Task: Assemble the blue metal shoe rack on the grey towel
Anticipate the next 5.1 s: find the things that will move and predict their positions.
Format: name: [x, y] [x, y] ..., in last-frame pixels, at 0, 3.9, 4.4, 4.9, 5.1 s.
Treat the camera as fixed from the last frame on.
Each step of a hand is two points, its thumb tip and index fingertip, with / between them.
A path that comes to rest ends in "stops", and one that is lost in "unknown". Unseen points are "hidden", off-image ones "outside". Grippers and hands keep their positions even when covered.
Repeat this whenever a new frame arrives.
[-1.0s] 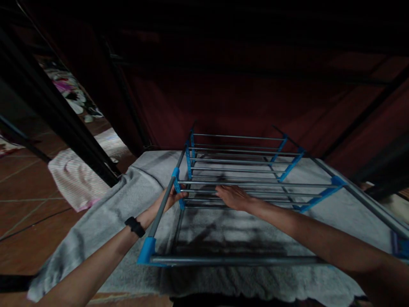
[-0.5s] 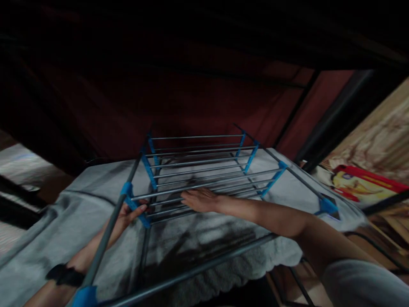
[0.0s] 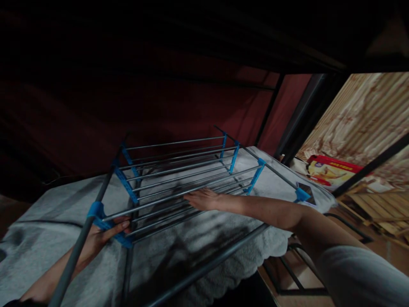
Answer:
left hand: [132, 222]/[130, 228] [38, 224]/[44, 214] [218, 216]/[228, 199] [237, 186]/[237, 185] [240, 187]/[238, 186]
right hand: [191, 203]/[187, 202] [249, 183]/[251, 181] [248, 176]/[246, 178] unknown

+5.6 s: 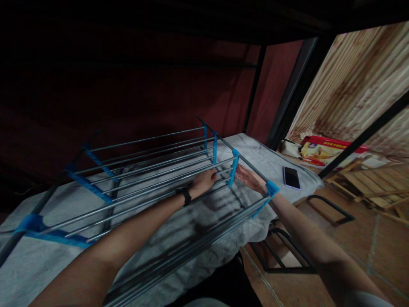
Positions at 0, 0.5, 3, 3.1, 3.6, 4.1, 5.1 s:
left hand: [217, 176]/[217, 177] [218, 177]/[219, 176] [195, 190]/[195, 187] [195, 190]/[195, 187] [196, 190]/[195, 188] [195, 191]/[195, 188] [188, 192]/[192, 190]

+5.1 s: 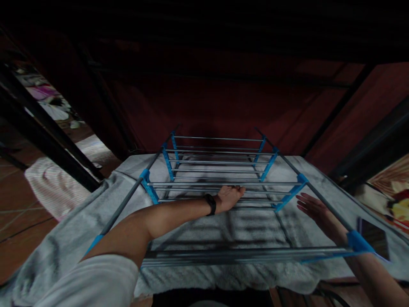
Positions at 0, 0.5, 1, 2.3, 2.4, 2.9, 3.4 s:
left hand: [239, 195]/[242, 195] [225, 193]/[233, 192] [224, 195]/[227, 195] [156, 197]/[157, 192] stops
right hand: [309, 203]/[303, 196] [312, 206]/[297, 195] [242, 203]/[232, 190] [207, 196]/[205, 195] stops

